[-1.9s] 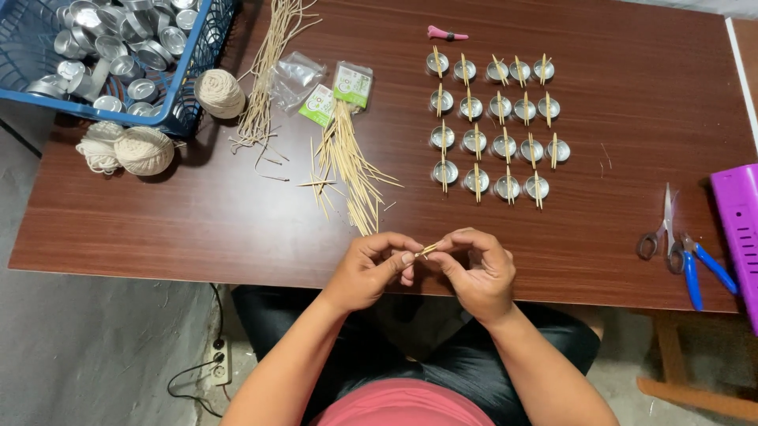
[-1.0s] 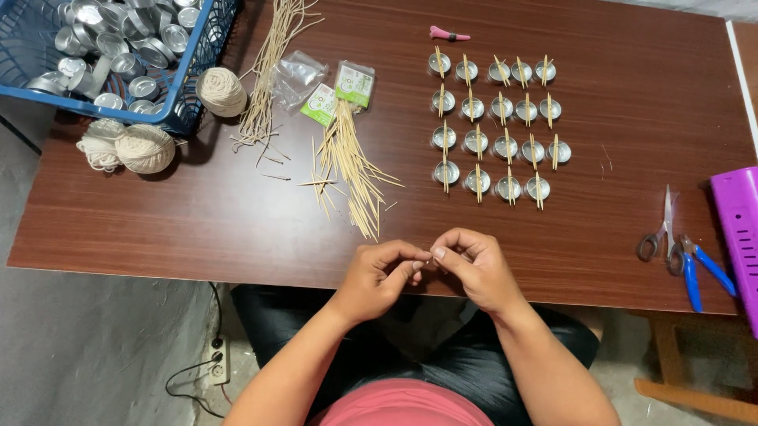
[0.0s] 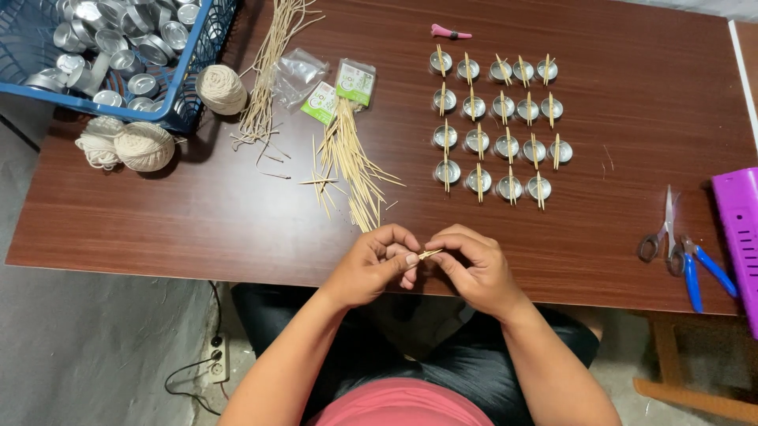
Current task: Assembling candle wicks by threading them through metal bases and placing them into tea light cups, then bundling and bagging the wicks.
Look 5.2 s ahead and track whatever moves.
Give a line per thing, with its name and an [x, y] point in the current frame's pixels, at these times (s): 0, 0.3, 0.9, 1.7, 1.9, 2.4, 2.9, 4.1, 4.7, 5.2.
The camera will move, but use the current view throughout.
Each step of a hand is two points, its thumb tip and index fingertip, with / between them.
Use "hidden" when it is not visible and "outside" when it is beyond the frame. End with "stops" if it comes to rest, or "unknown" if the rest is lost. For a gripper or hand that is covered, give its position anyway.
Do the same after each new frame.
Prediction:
toothpick pair holding a wick: [426, 254] [428, 259] [429, 268] [430, 265] [432, 266] [434, 269] [431, 267] [433, 271] [434, 265] [432, 258]
left hand: [418, 257]/[421, 247] [416, 261]/[420, 257] [420, 268]/[422, 267] [418, 268]/[422, 265] [421, 267]/[426, 265] [425, 270]/[428, 270] [423, 267]/[427, 267] [424, 270]/[428, 271] [423, 264]/[427, 263] [426, 264]/[429, 258]
right hand: [432, 251]/[426, 247] [432, 256]/[428, 248] [435, 268]/[430, 260] [439, 258]/[439, 247] [435, 272]/[430, 266] [433, 274]/[433, 263] [437, 270]/[436, 267] [435, 272]/[441, 264] [436, 269]/[441, 251] [439, 250]/[437, 255]

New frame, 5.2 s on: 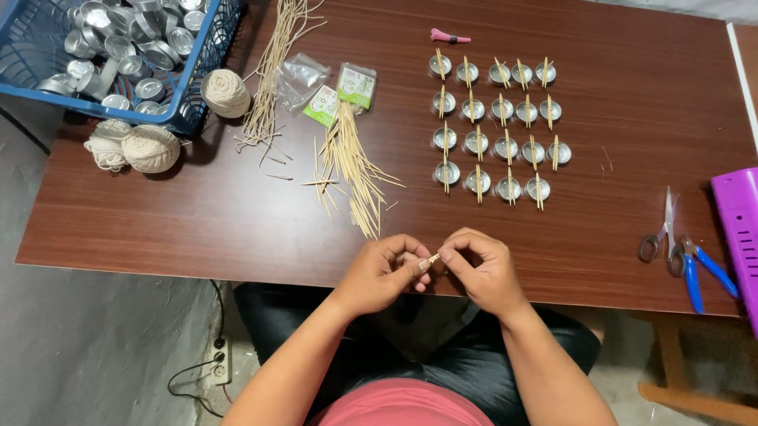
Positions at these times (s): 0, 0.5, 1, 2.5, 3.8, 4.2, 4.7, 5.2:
toothpick pair holding a wick: [434, 258] [438, 262] [436, 258] [446, 247] [444, 247] [452, 250] [442, 248] [437, 246]
aluminium tea light cup: [150, 89] [150, 89] [150, 89] [150, 89] [332, 170] [438, 246] stops
left hand: [427, 264]/[430, 258] [434, 268]/[437, 268] [435, 263]/[439, 263] [307, 133]/[305, 124] [338, 182]/[328, 151] [446, 260]/[441, 225] [441, 262]/[432, 213] [435, 261]/[427, 211]
right hand: [440, 250]/[438, 255] [439, 251]/[440, 262] [440, 246]/[438, 257] [440, 259]/[438, 269] [439, 259]/[437, 271] [452, 264]/[453, 282] [444, 263]/[445, 278] [439, 260]/[444, 281]

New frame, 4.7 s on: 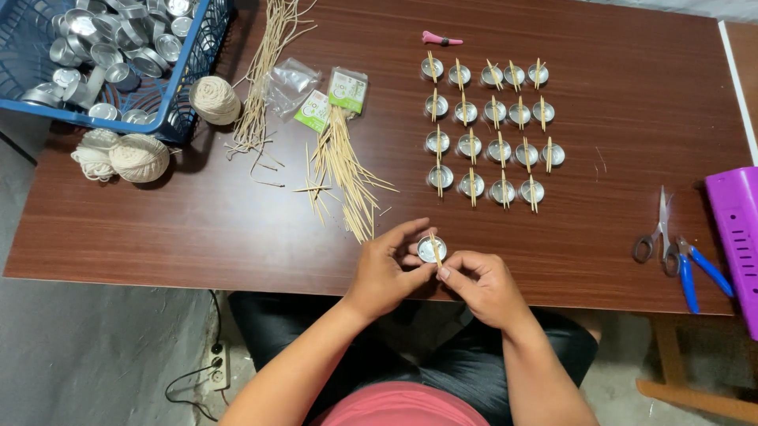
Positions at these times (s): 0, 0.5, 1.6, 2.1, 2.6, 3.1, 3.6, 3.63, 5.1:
toothpick pair holding a wick: [437, 253] [432, 251] [434, 259] [434, 264] [551, 211] [560, 193] stops
aluminium tea light cup: [431, 248] [430, 251] [435, 258] [435, 263] [551, 210] [562, 193] [557, 189] stops
left hand: [436, 267]/[426, 218] [430, 267]/[422, 216] [433, 278]/[424, 215] [428, 280]/[425, 216] [433, 279]/[432, 224] [437, 282]/[438, 229] [438, 282]/[440, 231] stops
right hand: [439, 268]/[440, 284] [434, 265]/[440, 287] [439, 270]/[441, 239] [437, 275]/[437, 245] [553, 224]/[560, 200] [567, 206]/[567, 182] [571, 212]/[573, 178] [569, 212]/[572, 179] [564, 188]/[566, 195]

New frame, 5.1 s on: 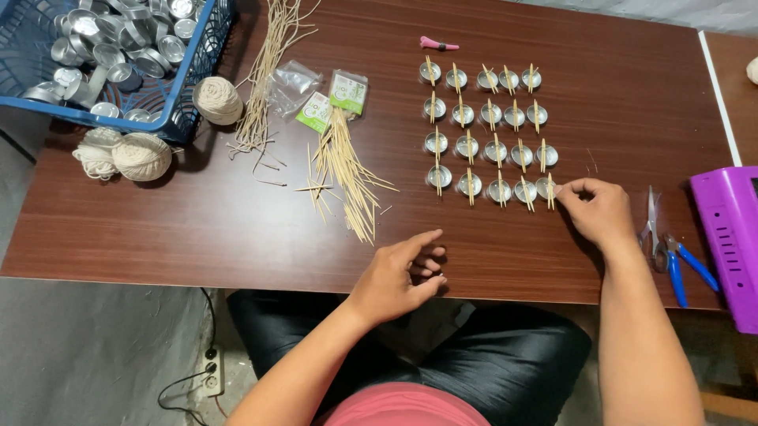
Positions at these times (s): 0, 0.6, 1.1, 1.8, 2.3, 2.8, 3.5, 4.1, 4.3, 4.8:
clear toothpick bag with green label: [348, 92] [348, 92] [348, 92] [344, 87] [356, 89] [337, 121] [350, 133] [496, 228] [508, 240] [507, 243]
left hand: [442, 282]/[442, 234] [442, 283]/[442, 236] [365, 238]/[362, 223] [317, 115]/[324, 101] [315, 124]/[321, 109] [351, 129]/[344, 104] [364, 149]/[343, 132] [305, 112]/[322, 120] [321, 110]/[324, 128] [344, 224]/[290, 172]
right hand: [557, 188]/[559, 195] [568, 190]/[568, 200] [601, 184]/[599, 189] [353, 122]/[349, 103] [370, 80]/[367, 78] [346, 99]/[338, 102] [360, 141]/[356, 123] [509, 238]/[511, 227] [525, 254]/[519, 247] [521, 266]/[519, 246]

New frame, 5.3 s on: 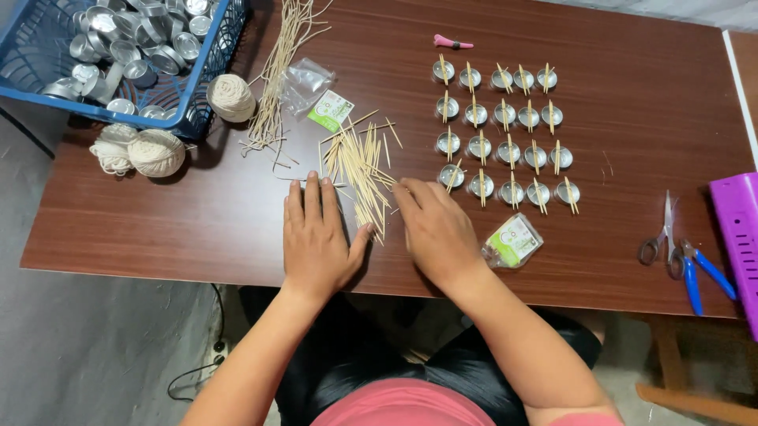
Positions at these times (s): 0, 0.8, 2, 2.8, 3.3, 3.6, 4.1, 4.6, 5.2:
bunch of wooden toothpicks: [370, 204] [368, 203] [367, 184] [378, 184] [381, 191] [371, 189] [360, 188] [334, 188] [355, 194]
left hand: [372, 226]/[326, 183] [352, 210]/[341, 179] [345, 227]/[348, 191] [349, 232]/[354, 197] [402, 208]/[388, 174] [382, 187]/[399, 178] [349, 170]/[366, 184] [323, 171]/[336, 190] [359, 190]/[371, 201]
right hand: [408, 207]/[395, 191] [397, 206]/[399, 182] [384, 192]/[389, 194] [399, 192]/[400, 192] [387, 195]/[371, 201] [389, 200]/[370, 201] [379, 206]/[367, 209] [406, 197]/[392, 197] [378, 200]/[367, 193]

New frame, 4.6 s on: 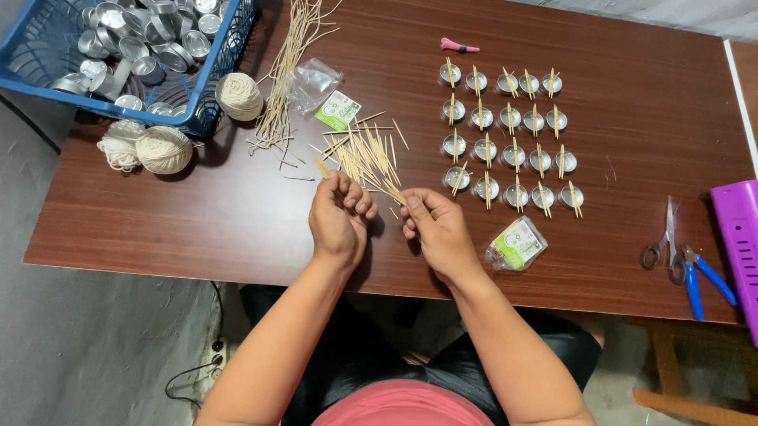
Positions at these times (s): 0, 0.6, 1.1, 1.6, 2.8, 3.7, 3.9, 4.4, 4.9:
bunch of wooden toothpicks: [341, 188] [362, 194] [358, 198] [368, 197] [377, 207] [385, 193] [389, 189] [385, 185] [365, 193]
left hand: [330, 171]/[343, 190] [366, 190]/[377, 202] [355, 182]/[364, 191] [367, 181]/[381, 189] [368, 177]/[393, 196] [389, 169]/[403, 195] [388, 169]/[390, 200] [378, 167]/[385, 196] [357, 159]/[366, 189]
right hand: [412, 198]/[398, 198] [386, 200]/[375, 193] [414, 186]/[392, 185] [375, 196]/[371, 170] [387, 210]/[377, 194] [399, 201]/[399, 201] [421, 187]/[418, 189] [421, 185]/[421, 185] [396, 202]/[395, 190]

